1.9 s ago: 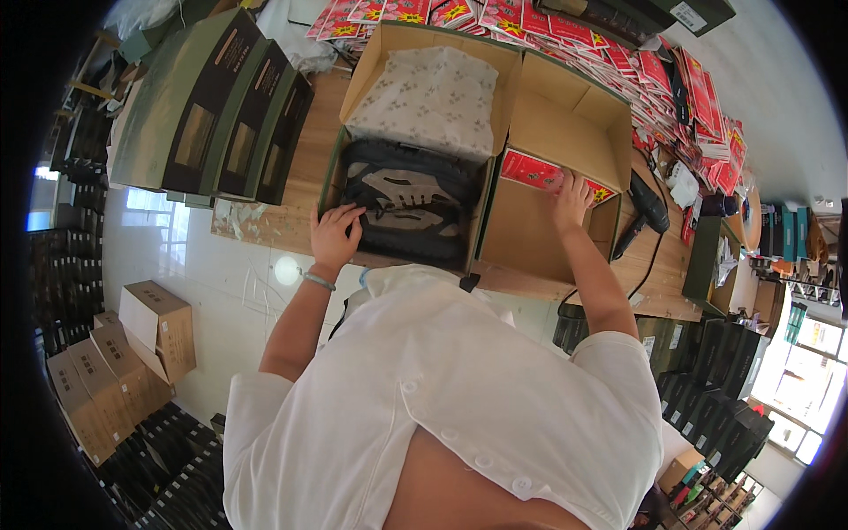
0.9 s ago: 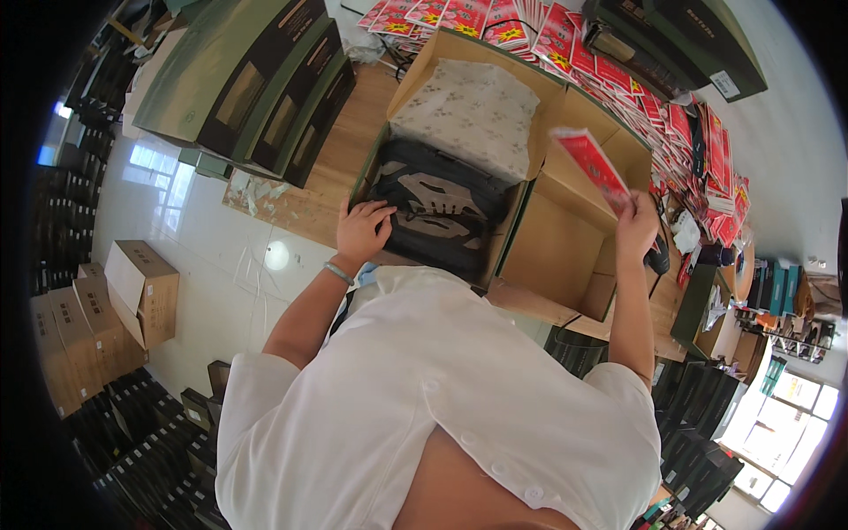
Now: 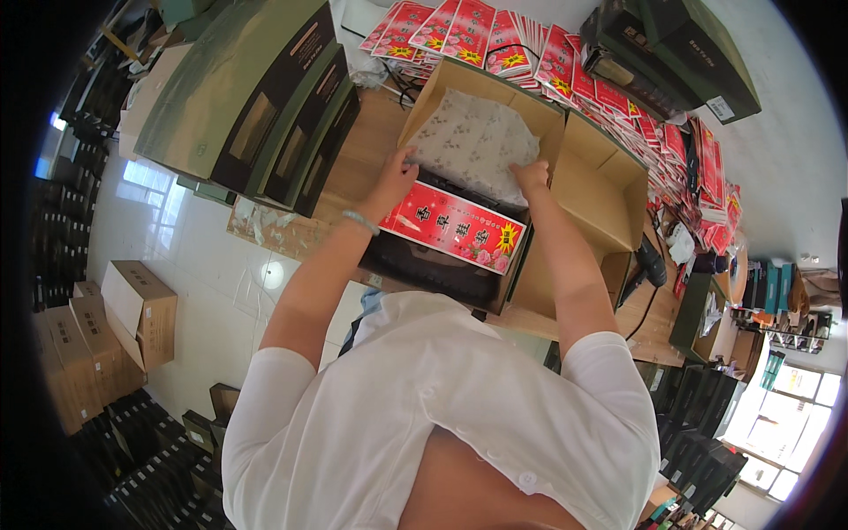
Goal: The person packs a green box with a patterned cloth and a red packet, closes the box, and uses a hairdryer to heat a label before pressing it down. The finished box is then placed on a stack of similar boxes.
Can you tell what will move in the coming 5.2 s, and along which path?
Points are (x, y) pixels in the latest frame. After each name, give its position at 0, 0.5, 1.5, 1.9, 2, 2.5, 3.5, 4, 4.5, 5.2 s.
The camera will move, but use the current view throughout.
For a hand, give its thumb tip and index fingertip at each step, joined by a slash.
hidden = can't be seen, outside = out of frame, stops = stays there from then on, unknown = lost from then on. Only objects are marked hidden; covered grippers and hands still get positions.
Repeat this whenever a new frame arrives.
green shoebox: (448, 232) (448, 232) (448, 232) (448, 232) (448, 232) (446, 227) (435, 227) (439, 223) (391, 144) (350, 135)
white patterned cloth: (474, 143) (450, 238) (443, 253) (442, 239) (442, 238) (445, 238) hidden hidden hidden hidden
left hand: (415, 166)/(415, 151) (374, 195)/(388, 213) (392, 264)/(387, 252) (400, 293)/(386, 280) (401, 293)/(382, 282) (366, 239)/(357, 235) (350, 218)/(354, 221) (356, 217)/(355, 220) (338, 216)/(343, 212) (491, 285)/(483, 267)
right hand: (513, 165)/(530, 162) (482, 303)/(466, 294) (484, 312)/(477, 295) (441, 315)/(458, 309) (441, 314)/(461, 312) (533, 194)/(544, 204) (502, 262)/(504, 266) (497, 263)/(504, 265) (364, 220)/(379, 170) (623, 225)/(619, 237)

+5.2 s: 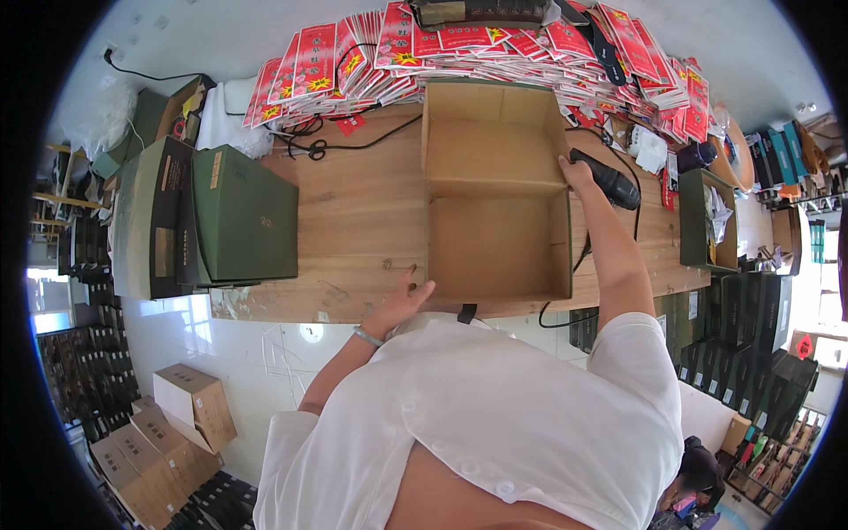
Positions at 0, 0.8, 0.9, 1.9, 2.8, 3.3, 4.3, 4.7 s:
green shoebox with shipping label: (497, 199) (467, 236) (467, 236) (341, 200) (408, 226) (382, 210) stops
black hair dryer: (611, 183) (611, 183) (611, 183) (611, 183) (602, 183) (574, 209) (523, 222) (526, 226)
white barcode label: hidden hidden hidden (348, 148) (452, 220) (437, 205) (429, 208) (432, 201)
left hand: (421, 284)/(413, 269) (354, 266)/(366, 263) (356, 262)/(367, 260) (337, 218)/(296, 175) (390, 296)/(382, 228) (385, 273)/(374, 216) (383, 270)/(362, 215) (382, 267)/(361, 213)
right hand: (558, 157)/(563, 170) (565, 225)/(567, 216) (560, 238)/(561, 234) (549, 234)/(568, 217) (584, 203)/(585, 205) (571, 263)/(567, 258) (525, 281)/(542, 250) (531, 277)/(546, 254)

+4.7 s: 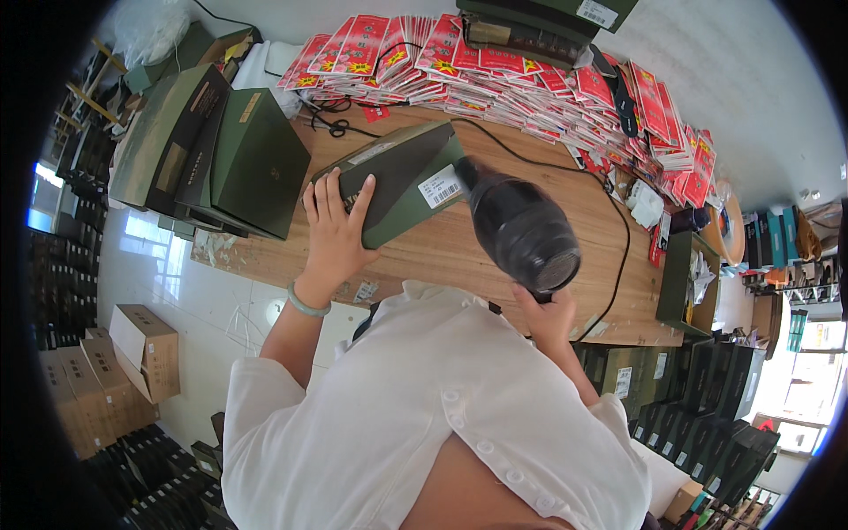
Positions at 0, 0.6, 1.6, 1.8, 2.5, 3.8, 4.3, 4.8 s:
black hair dryer: (521, 228) (522, 237) (526, 230) (522, 223) (525, 204) (528, 214) (527, 221) (522, 203)
right hand: (514, 283)/(532, 266) (516, 299)/(533, 281) (518, 290)/(534, 274) (515, 286)/(532, 270) (515, 269)/(535, 247) (516, 280)/(534, 259) (518, 290)/(532, 271) (511, 271)/(530, 250)

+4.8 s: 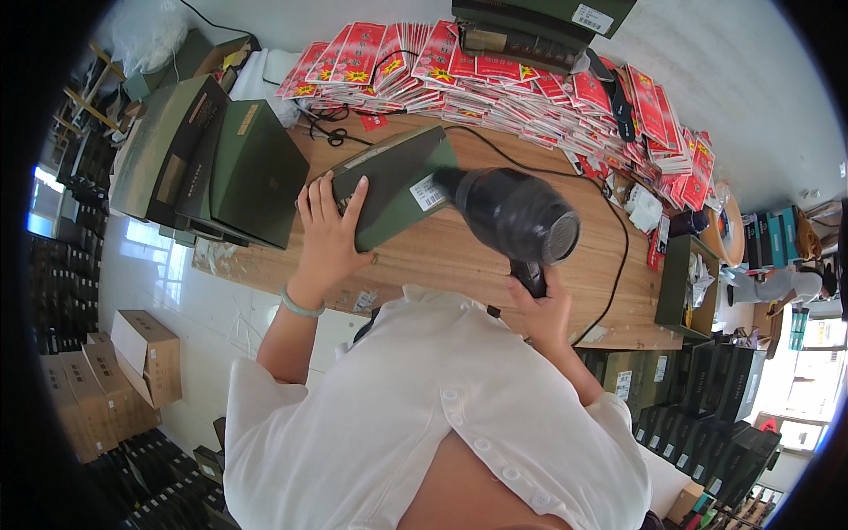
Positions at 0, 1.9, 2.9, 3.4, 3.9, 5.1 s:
green shoebox: (248, 174) (248, 174) (248, 174) (248, 174) (248, 174) (258, 198)
green shoebox with shipping label: (384, 185) (418, 239) (416, 240) (417, 240) (418, 228) (400, 148)
black hair dryer: (517, 215) (575, 221) stops
white barcode label: (428, 192) (463, 238) (463, 238) (462, 243) (497, 242) (338, 201)
left hand: (363, 247)/(363, 178) (390, 304)/(398, 237) (389, 305)/(400, 235) (394, 306)/(398, 234) (392, 292)/(397, 220) (258, 238)/(264, 168)
right hand: (507, 281)/(527, 259) (481, 218)/(478, 207) (479, 222)/(480, 212) (486, 233)/(484, 228) (518, 222)/(516, 220) (336, 207)/(357, 174)

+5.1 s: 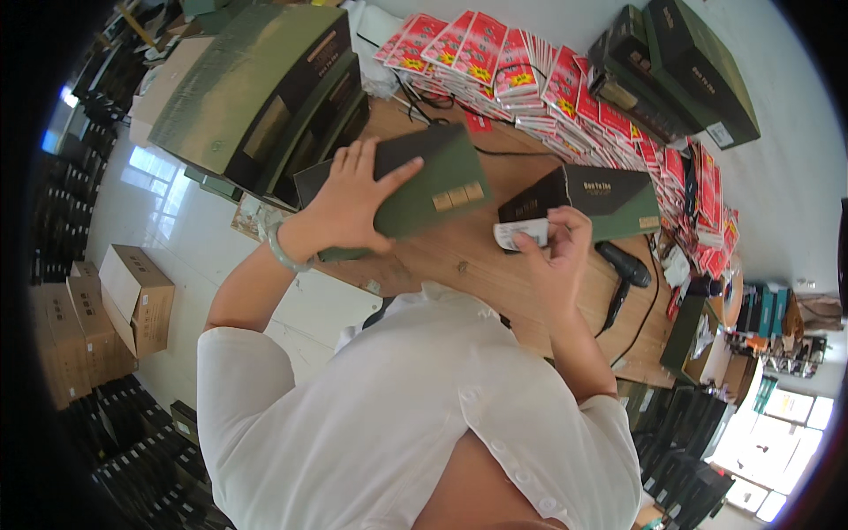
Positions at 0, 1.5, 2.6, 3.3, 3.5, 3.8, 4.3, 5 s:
green shoebox: (395, 189) (416, 222) stops
white barcode label: (521, 235) (479, 249) (507, 241) (480, 249) stops
left hand: (384, 236)/(418, 159) (412, 280)/(462, 266) (412, 281)/(452, 258) (418, 284)/(463, 260) (417, 285)/(463, 262) (420, 284)/(470, 265) (425, 286)/(464, 264) (424, 276)/(432, 254)
right hand: (514, 239)/(551, 217) (492, 247)/(504, 231) (509, 253)/(536, 227) (477, 258)/(507, 234) (478, 259)/(506, 233) (493, 249)/(503, 232) (498, 243)/(538, 194) (485, 252)/(530, 206)

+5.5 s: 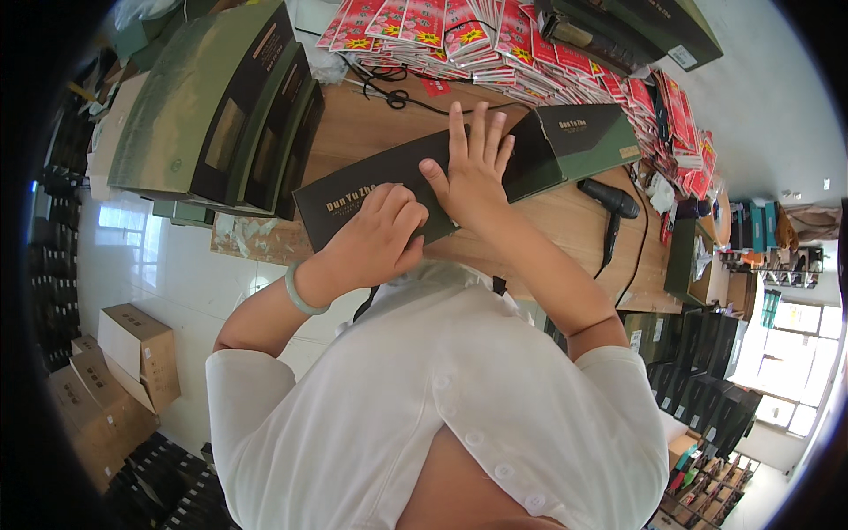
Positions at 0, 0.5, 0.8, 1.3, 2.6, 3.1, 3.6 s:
green shoebox: (401, 189) (396, 192) (400, 199) (421, 265) (382, 493) outside outside
white barcode label: (466, 196) (464, 195) (465, 198) (480, 265) hidden (358, 512) hidden
left hand: (415, 239)/(416, 221) (401, 211)/(400, 192) (298, 194)/(287, 175) (309, 298)/(330, 276) (400, 515)/(398, 485) outside/(395, 523) outside
right hand: (413, 166)/(450, 108) (472, 161)/(472, 142) (475, 178)/(475, 147) (517, 243)/(496, 214) (376, 485)/(377, 470) (333, 525)/(338, 508) outside

